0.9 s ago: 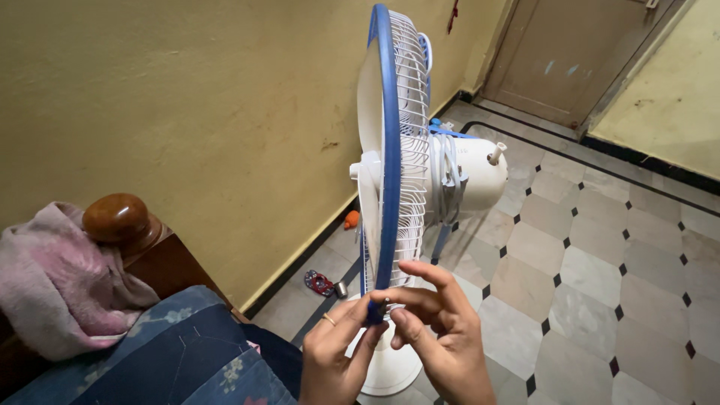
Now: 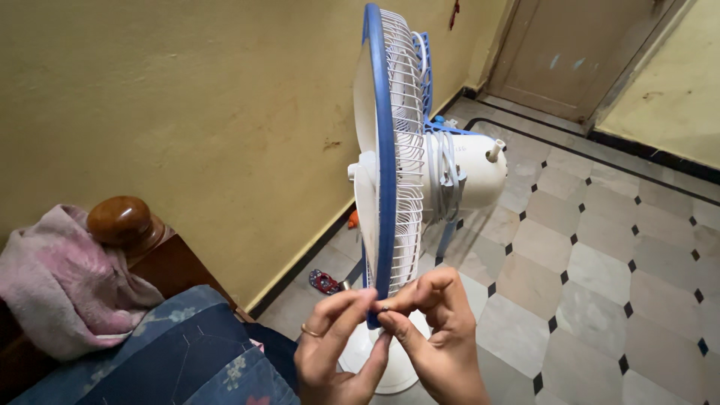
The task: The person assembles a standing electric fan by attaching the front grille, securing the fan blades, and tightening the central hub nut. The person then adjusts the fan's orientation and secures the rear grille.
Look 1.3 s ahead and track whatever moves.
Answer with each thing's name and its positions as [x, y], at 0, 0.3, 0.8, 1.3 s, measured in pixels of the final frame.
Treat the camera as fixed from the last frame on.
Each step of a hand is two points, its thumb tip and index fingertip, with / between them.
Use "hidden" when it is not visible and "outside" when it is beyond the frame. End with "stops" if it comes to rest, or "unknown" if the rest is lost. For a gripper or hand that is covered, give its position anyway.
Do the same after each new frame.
left hand: [387, 334]/[371, 294] [378, 330]/[375, 292] [381, 310]/[390, 285] [388, 304]/[388, 296]
right hand: [388, 315]/[418, 301] [387, 311]/[420, 298] [392, 308]/[404, 294] [383, 311]/[395, 305]

